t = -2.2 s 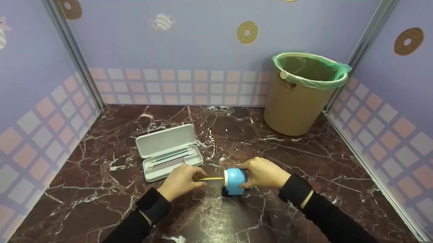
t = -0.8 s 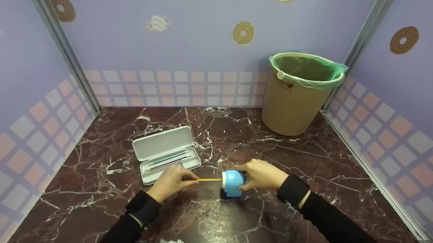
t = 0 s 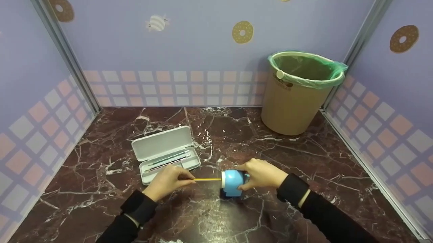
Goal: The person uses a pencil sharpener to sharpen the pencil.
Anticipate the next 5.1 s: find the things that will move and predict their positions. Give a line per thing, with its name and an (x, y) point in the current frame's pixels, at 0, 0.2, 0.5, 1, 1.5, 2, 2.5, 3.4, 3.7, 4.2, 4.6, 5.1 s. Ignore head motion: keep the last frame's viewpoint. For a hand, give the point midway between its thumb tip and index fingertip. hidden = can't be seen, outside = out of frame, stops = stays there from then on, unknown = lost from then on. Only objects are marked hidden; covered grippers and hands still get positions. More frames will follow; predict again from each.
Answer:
yellow pencil: (206, 180) (206, 180) (205, 180) (204, 180) (203, 181) (202, 182) (191, 183) (216, 164) (225, 153) (237, 144) stops
left hand: (192, 179) (192, 179) (191, 180) (189, 180) (189, 181) (185, 182) (172, 185) (199, 173) (211, 165) (223, 158) stops
right hand: (234, 178) (234, 179) (234, 178) (234, 179) (234, 179) (234, 179) (234, 180) (233, 179) (232, 178) (232, 177) (233, 177) (231, 158)

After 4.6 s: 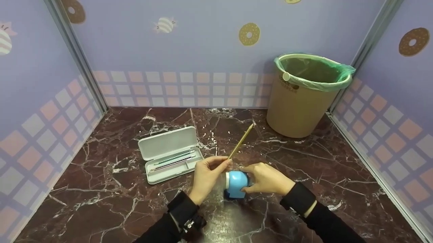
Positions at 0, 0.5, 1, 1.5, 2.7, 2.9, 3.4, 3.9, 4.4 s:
yellow pencil: (241, 142) (241, 142) (244, 144) (244, 144) (233, 158) (233, 159) (230, 156) (228, 159) (225, 160)
left hand: (227, 158) (228, 157) (231, 159) (231, 159) (224, 157) (223, 159) (219, 158) (212, 161) (179, 164)
right hand: (238, 178) (236, 159) (236, 151) (233, 152) (241, 152) (241, 153) (241, 151) (241, 154) (243, 155)

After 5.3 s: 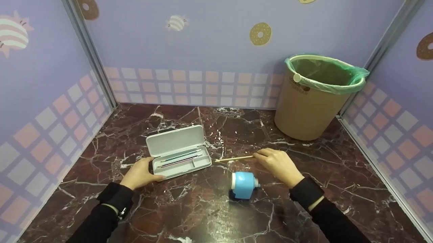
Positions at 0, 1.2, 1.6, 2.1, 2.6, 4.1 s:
yellow pencil: (235, 159) (206, 142) (188, 148) (179, 156) stops
right hand: (253, 156) (223, 136) (206, 140) (197, 147) stops

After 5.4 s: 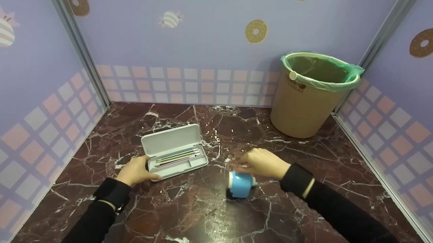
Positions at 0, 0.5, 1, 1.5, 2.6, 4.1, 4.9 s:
blue pencil sharpener: (241, 184) (240, 184) (240, 185) (241, 178) (242, 158) (241, 182) (242, 194)
left hand: (155, 166) (154, 167) (155, 167) (192, 166) (235, 162) (232, 182) (232, 192)
right hand: (237, 168) (239, 178) (238, 179) (241, 174) (244, 157) (246, 166) (242, 183)

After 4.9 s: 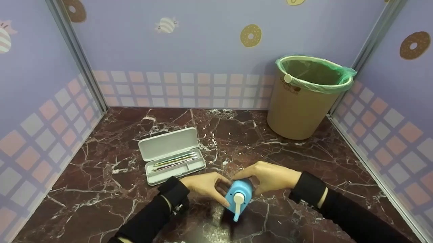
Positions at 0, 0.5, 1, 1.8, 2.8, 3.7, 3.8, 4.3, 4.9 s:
blue pencil sharpener: (239, 196) (239, 191) (239, 186) (236, 185) stops
left hand: (230, 195) (226, 184) (231, 179) (233, 183) stops

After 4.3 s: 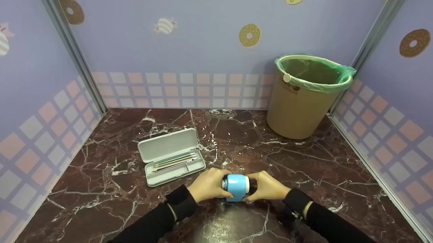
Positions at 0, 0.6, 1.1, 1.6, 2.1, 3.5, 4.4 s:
clear shavings drawer: (249, 192) (249, 193) (251, 194) (256, 192) (277, 172) (329, 73) hidden
right hand: (238, 189) (239, 188) (249, 187) (258, 186) (281, 169) (328, 74) (318, 63)

